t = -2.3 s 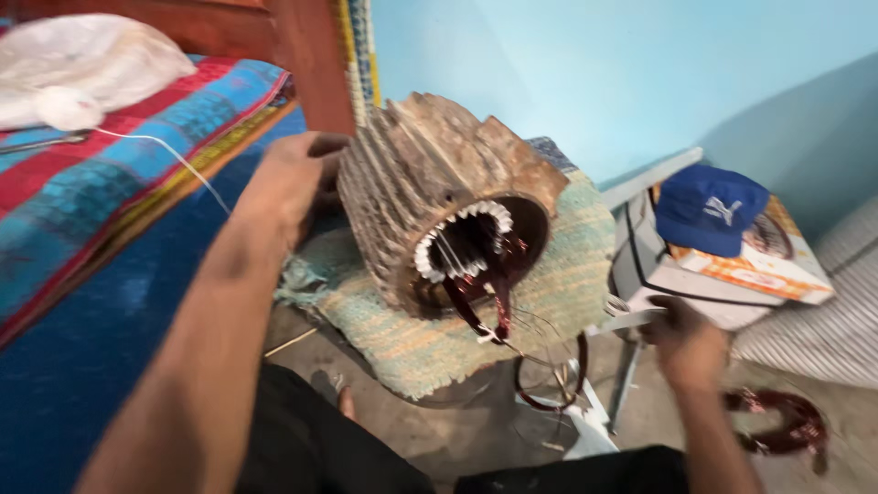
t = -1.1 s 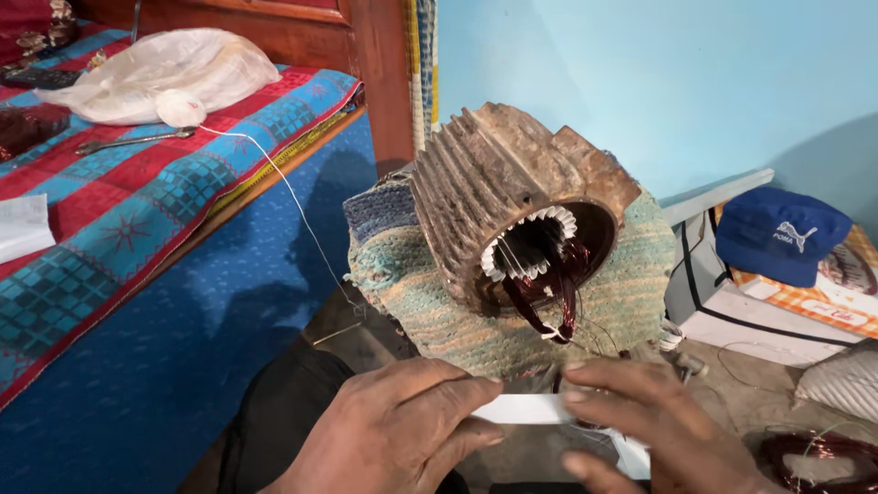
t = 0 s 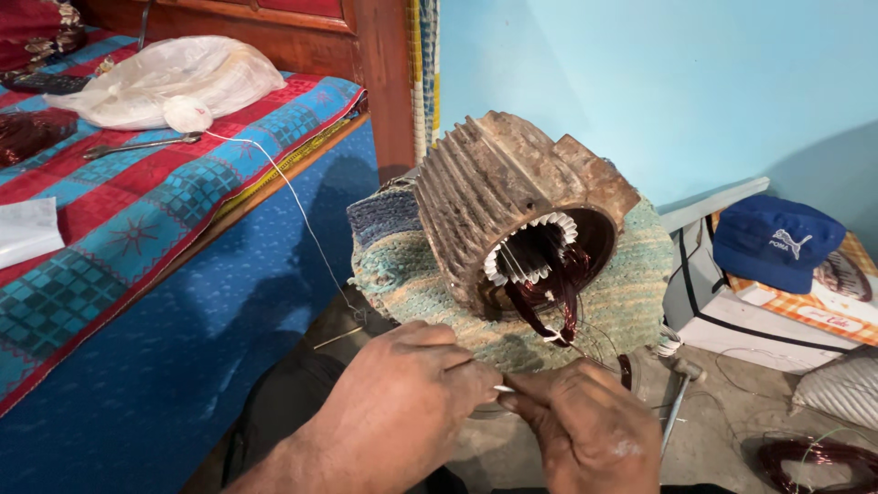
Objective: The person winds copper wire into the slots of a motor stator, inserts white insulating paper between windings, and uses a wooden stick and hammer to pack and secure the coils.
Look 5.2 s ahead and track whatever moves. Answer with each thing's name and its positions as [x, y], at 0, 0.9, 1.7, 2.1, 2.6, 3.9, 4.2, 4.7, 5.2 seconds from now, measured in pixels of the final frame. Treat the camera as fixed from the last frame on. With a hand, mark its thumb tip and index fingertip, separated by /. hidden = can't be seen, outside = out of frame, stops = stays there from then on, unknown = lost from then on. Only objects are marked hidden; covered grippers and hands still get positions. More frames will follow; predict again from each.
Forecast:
white insulating paper strip: [503, 390] [596, 342] [511, 323] [518, 336] [513, 344] [500, 346] stops
left hand: [469, 416]/[482, 391] [506, 299]/[460, 223] [468, 316]/[467, 274] [474, 340]/[493, 288] [471, 357]/[487, 294] [469, 356]/[489, 286] [477, 345]/[492, 285] [469, 355]/[489, 284] [474, 349]/[491, 283]
right hand: [506, 400]/[518, 372] [610, 348]/[598, 327] [532, 380]/[521, 316] [539, 381]/[537, 311] [537, 409]/[532, 297] [525, 419]/[518, 294] [525, 417]/[517, 293] [497, 440]/[518, 303] [501, 437]/[522, 309]

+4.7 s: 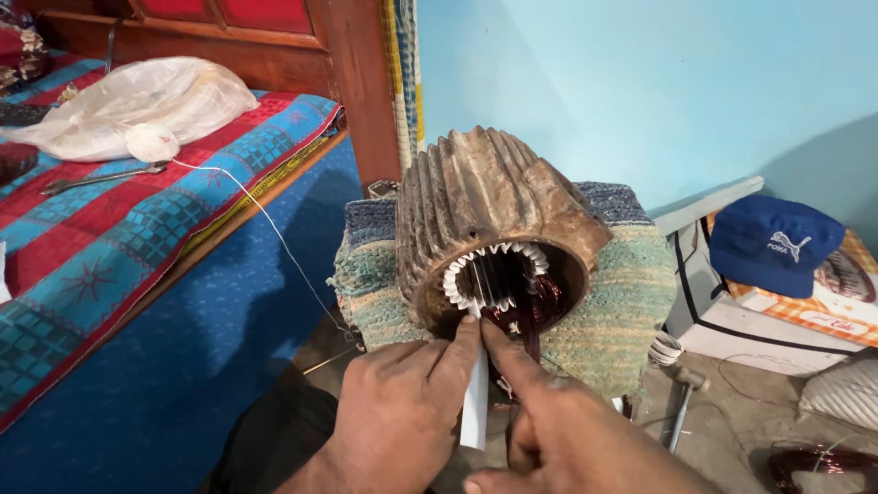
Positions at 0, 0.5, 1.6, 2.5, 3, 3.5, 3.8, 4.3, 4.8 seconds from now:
ribbed metal motor stator: [494, 233] [494, 233] [494, 233] [494, 233] [494, 233] [509, 242] stops
white insulating paper strip: [476, 388] [479, 381] [483, 357] stops
copper wire winding coil: [521, 324] [521, 324] [521, 324] [521, 324] [521, 324] [532, 331] [538, 336] [544, 344] [536, 341]
left hand: [450, 388]/[466, 312] [455, 381]/[469, 311] [460, 367]/[471, 304] [474, 374]/[478, 310] [364, 126]/[379, 110] [473, 186]/[491, 190] [471, 180]/[485, 189] [463, 185]/[481, 194] [463, 180]/[482, 198]
right hand: [483, 478]/[502, 326] [487, 473]/[507, 332] [485, 449]/[501, 314] [507, 457]/[507, 320] [470, 382]/[519, 357] [513, 408]/[526, 374] [542, 416]/[544, 394] [501, 408]/[540, 395] [494, 367]/[516, 342]

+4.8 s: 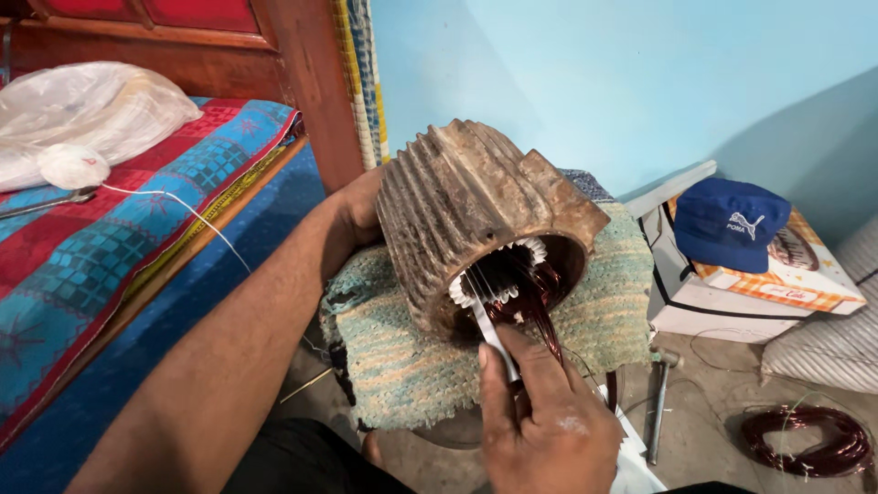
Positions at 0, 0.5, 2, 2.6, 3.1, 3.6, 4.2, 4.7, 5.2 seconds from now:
white insulating paper strip: [494, 340] [486, 338] [477, 317] [469, 305] [465, 299] hidden hidden hidden hidden
left hand: [430, 166]/[450, 183] [432, 170]/[455, 177] [422, 171]/[442, 182] [422, 159]/[451, 179] [399, 151]/[426, 179] [424, 174]/[444, 191] [421, 177]/[436, 193] [422, 167]/[445, 183] [409, 158]/[433, 173]
right hand: [492, 348]/[510, 321] [481, 355]/[505, 320] [482, 344]/[507, 330] [482, 338]/[500, 320] [476, 338]/[487, 311] [477, 344]/[489, 320] [480, 343]/[490, 326] [487, 342]/[496, 324] [479, 342]/[457, 304]

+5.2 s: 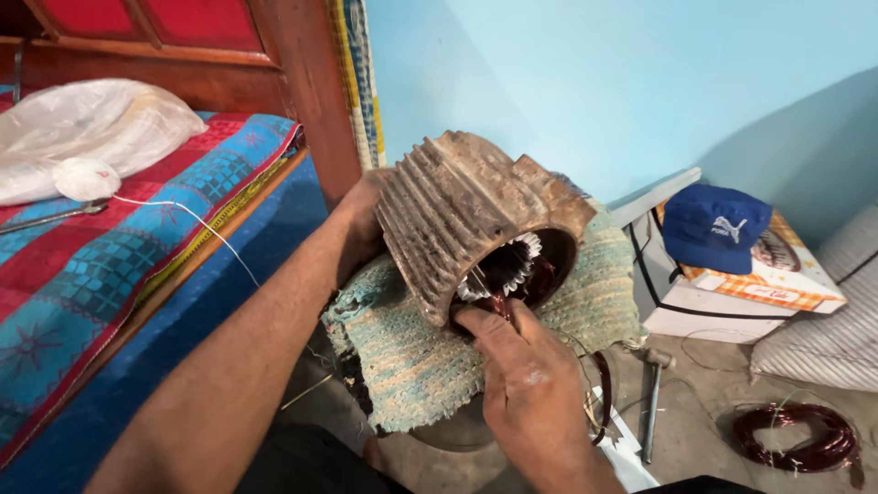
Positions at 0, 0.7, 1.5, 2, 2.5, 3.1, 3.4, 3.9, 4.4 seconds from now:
ribbed metal motor stator: [480, 231] [470, 237] [550, 236] [530, 240] [511, 242] [507, 246] [508, 246] [505, 241] [500, 241]
copper wire winding coil: [502, 305] [502, 305] [502, 305] [502, 305] [599, 296] [576, 311] [548, 310] [560, 300] [558, 301]
left hand: [411, 170]/[434, 184] [408, 159]/[439, 165] [421, 160]/[448, 184] [414, 174]/[437, 199] [458, 210]/[467, 204] [458, 226]/[475, 178] [461, 207]/[464, 186] [464, 191]/[473, 167] [461, 192]/[471, 180]
right hand: [487, 343]/[465, 307] [474, 282]/[402, 206] [585, 228]/[630, 183] [603, 233]/[597, 177] [577, 320]/[578, 281] [588, 343]/[601, 340] [576, 346]/[575, 339] [592, 280]/[615, 262] [563, 327]/[559, 307]

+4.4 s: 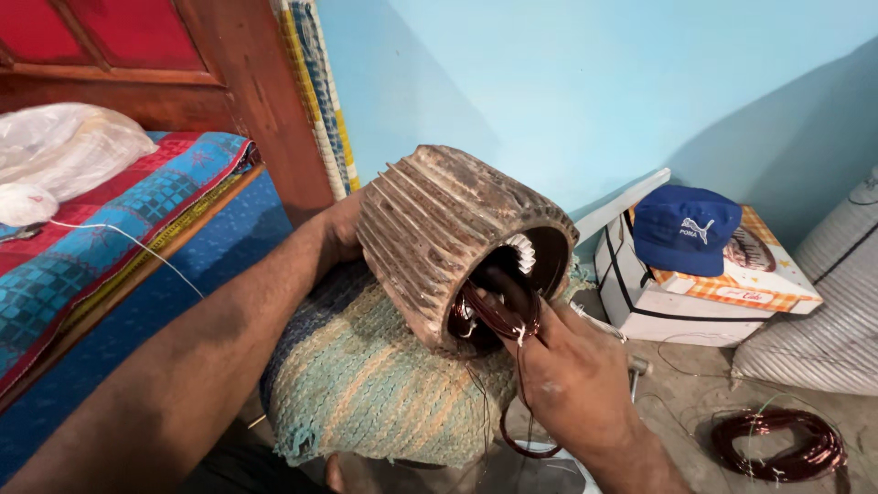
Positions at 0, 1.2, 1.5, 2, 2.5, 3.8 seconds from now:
left hand: [418, 201]/[433, 188] [404, 194]/[422, 207] [393, 181]/[416, 208] [395, 179]/[418, 202] [406, 206]/[419, 214] [408, 204]/[426, 206]
right hand: [516, 339]/[510, 319] [487, 340]/[478, 313] [482, 340]/[474, 310] [503, 340]/[490, 306] [507, 331]/[508, 325] [505, 359]/[503, 351]

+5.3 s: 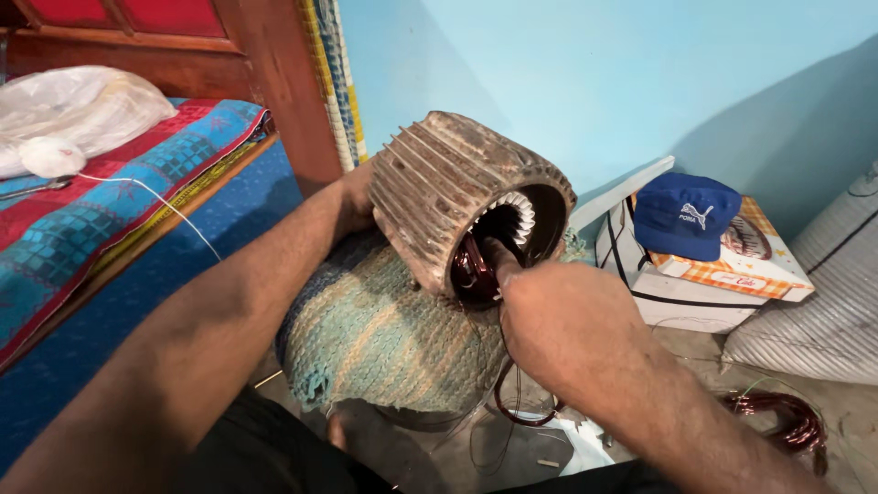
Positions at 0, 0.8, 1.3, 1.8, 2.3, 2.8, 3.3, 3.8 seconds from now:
left hand: [424, 159]/[445, 167] [416, 157]/[435, 174] [419, 166]/[437, 177] [415, 153]/[435, 171] [417, 172]/[428, 182] [411, 167]/[428, 182] [417, 167]/[437, 166] [416, 171]/[429, 183]
right hand: [526, 305]/[531, 298] [527, 323]/[521, 285] [538, 303]/[547, 290] [524, 328]/[510, 278] [517, 306]/[493, 240] [524, 290]/[524, 285] [518, 332]/[510, 276] [518, 340]/[511, 276]

